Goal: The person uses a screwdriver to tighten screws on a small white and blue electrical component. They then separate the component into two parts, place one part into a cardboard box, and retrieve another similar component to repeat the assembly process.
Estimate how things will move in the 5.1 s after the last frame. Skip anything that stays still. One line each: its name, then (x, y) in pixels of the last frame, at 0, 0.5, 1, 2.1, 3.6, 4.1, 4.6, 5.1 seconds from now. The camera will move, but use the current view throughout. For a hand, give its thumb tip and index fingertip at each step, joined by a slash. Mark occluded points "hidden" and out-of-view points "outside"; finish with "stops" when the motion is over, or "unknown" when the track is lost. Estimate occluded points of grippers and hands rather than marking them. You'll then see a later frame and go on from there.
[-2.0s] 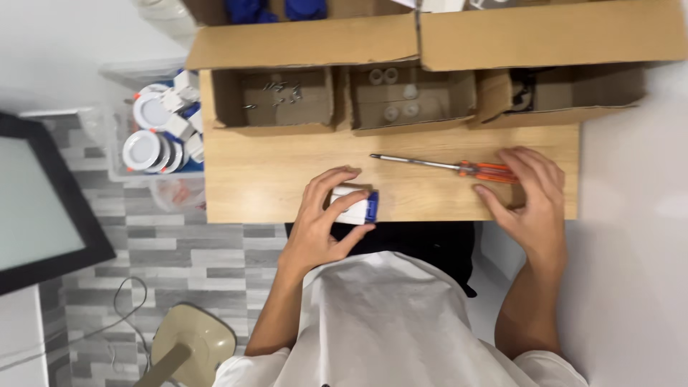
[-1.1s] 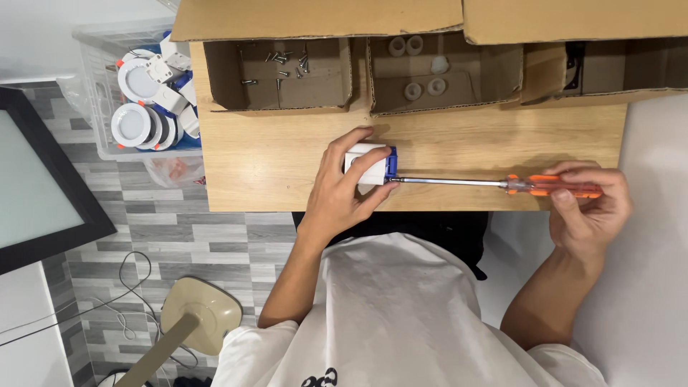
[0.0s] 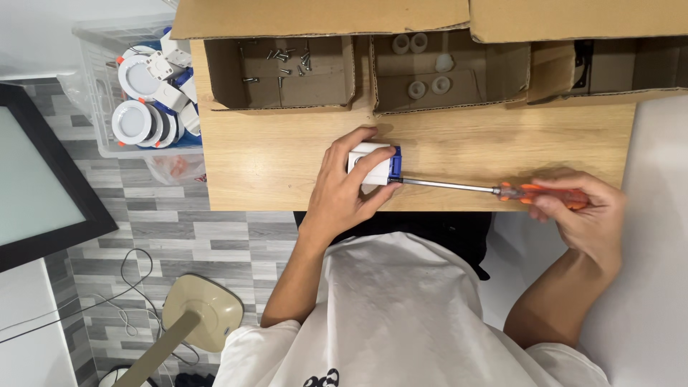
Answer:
left hand: (401, 181)/(392, 150) (401, 181)/(392, 149) (402, 181)/(392, 149) (401, 181)/(392, 149) (386, 182)/(390, 145) stops
right hand: (535, 197)/(538, 183) (559, 177)/(534, 182) (533, 204)/(545, 173) (538, 205)/(556, 188) (552, 193)/(551, 172) (538, 212)/(556, 194) (535, 209)/(552, 193) (542, 207)/(551, 194)

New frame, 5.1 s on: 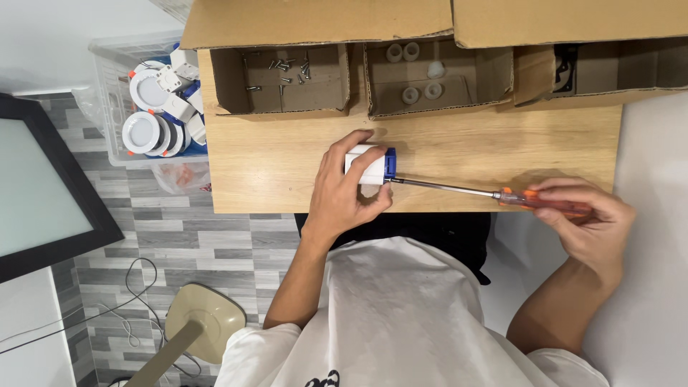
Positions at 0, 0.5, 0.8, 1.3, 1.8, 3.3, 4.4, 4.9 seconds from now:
orange-handled screwdriver: (495, 195) (494, 190) (495, 192) (507, 197) (514, 186) (504, 192) (494, 200) (493, 196)
white and blue electrical socket: (370, 164) (371, 165) (370, 166) (369, 167) (367, 170) (374, 178) stops
small silver screw: (389, 180) (390, 179) (390, 180) (391, 187) (314, 98) hidden hidden hidden
left hand: (387, 181)/(383, 151) (386, 182)/(383, 150) (386, 181)/(382, 151) (393, 186)/(391, 177) (314, 99)/(305, 97) (407, 200)/(393, 168) stops
right hand: (536, 209)/(544, 196) (526, 210)/(542, 177) (541, 200)/(546, 191) (548, 214)/(563, 211) (557, 206)/(572, 203) (565, 197)/(570, 187) (556, 187)/(534, 211) (533, 213)/(541, 193)

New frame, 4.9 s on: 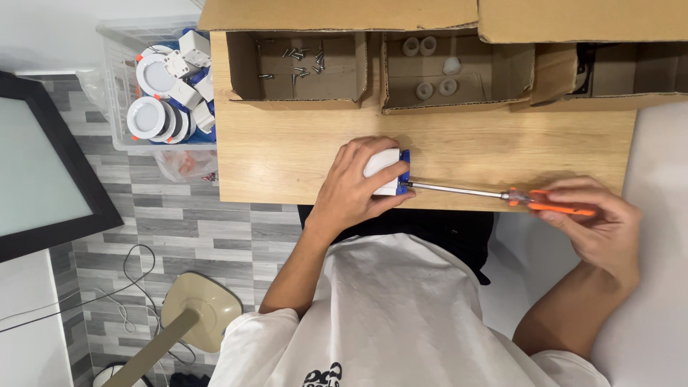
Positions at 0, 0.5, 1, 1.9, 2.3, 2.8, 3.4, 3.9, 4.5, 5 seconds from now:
left hand: (415, 191)/(404, 166) (414, 192)/(404, 167) (415, 191)/(405, 165) (415, 190)/(406, 164) (417, 191)/(406, 163) (416, 190)/(405, 162) (399, 185)/(404, 165) (398, 182)/(403, 164) (397, 183)/(403, 167) (408, 179)/(406, 172)
right hand: (543, 214)/(552, 194) (551, 192)/(542, 193) (543, 225)/(548, 182) (557, 188)/(541, 191) (539, 210)/(566, 189) (548, 205)/(557, 190) (554, 200)/(559, 187) (562, 195)/(548, 185) (564, 192)/(552, 183) (563, 213)/(579, 205)

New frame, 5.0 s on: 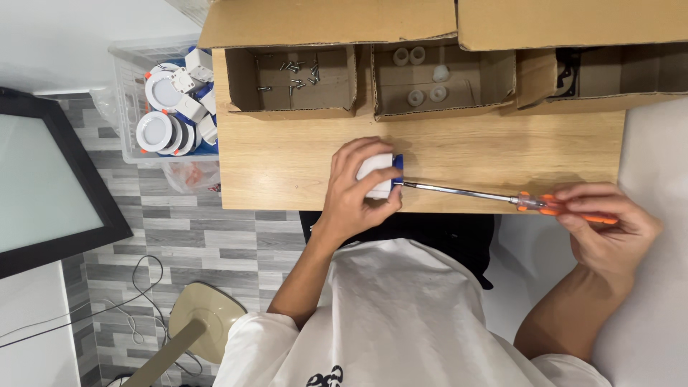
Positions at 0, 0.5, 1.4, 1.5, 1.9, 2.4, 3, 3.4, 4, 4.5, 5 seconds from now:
orange-handled screwdriver: (512, 200) (531, 194) (520, 191) (519, 191) (517, 201) (509, 201) (506, 204) (501, 203) stops
small silver screw: (399, 183) (340, 125) hidden hidden hidden hidden hidden hidden hidden hidden hidden
left hand: (402, 182)/(399, 175) (333, 130)/(331, 131) (415, 189)/(398, 154) (415, 188)/(400, 156) (413, 189)/(402, 173) (409, 187)/(404, 173) (408, 185)/(408, 174) stops
right hand: (559, 213)/(575, 205) (588, 216)/(599, 205) (587, 204)/(589, 192) (586, 206)/(588, 194) (584, 214)/(587, 200) (573, 211)/(577, 200) (570, 210)/(564, 196) (546, 215)/(549, 198) (546, 208)/(548, 196) (555, 197)/(544, 194) (566, 200)/(547, 184)

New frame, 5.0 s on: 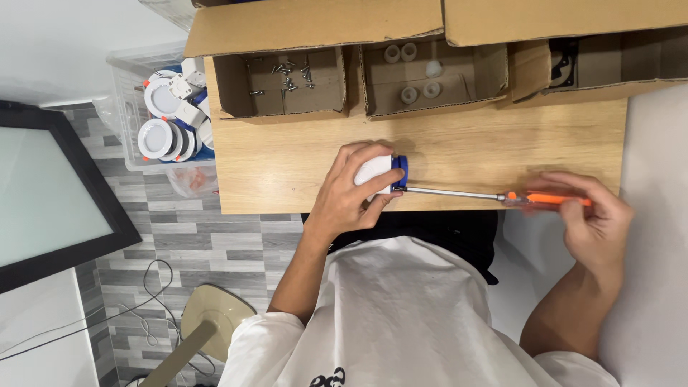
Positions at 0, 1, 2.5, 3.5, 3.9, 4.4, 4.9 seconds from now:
orange-handled screwdriver: (499, 197) (502, 196) (503, 200) (518, 200) (525, 201) (537, 194) (534, 181)
small silver screw: (398, 189) (398, 188) (397, 188) (400, 187) (402, 192) (292, 95) hidden
left hand: (397, 184)/(401, 174) (398, 183)/(406, 172) (390, 187)/(403, 173) (397, 183)/(399, 178) (398, 190)/(396, 193) (281, 98)/(286, 98) (402, 192)/(385, 155)
right hand: (565, 194)/(545, 178) (542, 212)/(560, 196) (554, 194)/(553, 187) (568, 216)/(581, 208) (580, 220)/(596, 211) (597, 214)/(608, 209) (589, 204)/(606, 191)

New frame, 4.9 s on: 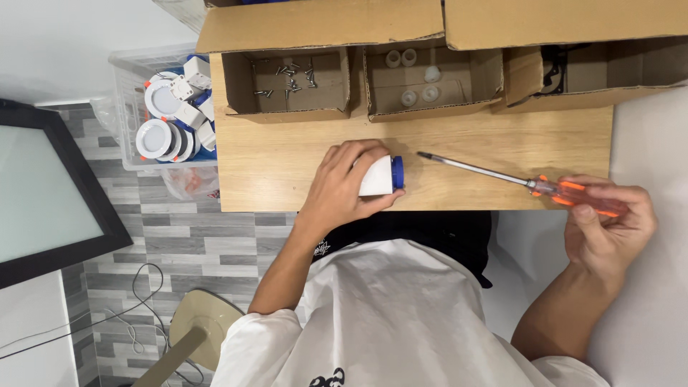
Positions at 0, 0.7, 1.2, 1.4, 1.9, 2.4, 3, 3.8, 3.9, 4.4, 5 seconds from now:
orange-handled screwdriver: (528, 184) (509, 202) (502, 202) stops
left hand: (403, 190)/(386, 154) (403, 191)/(400, 174) stops
right hand: (580, 207)/(596, 194) (566, 215)/(576, 203) (560, 203)/(550, 192) (547, 204)/(539, 197) (537, 216)/(552, 202) (542, 219)/(546, 194) (541, 202)/(551, 180) (546, 212)/(560, 192) (539, 214)/(558, 194) (542, 209)/(554, 194) (545, 205)/(554, 195)

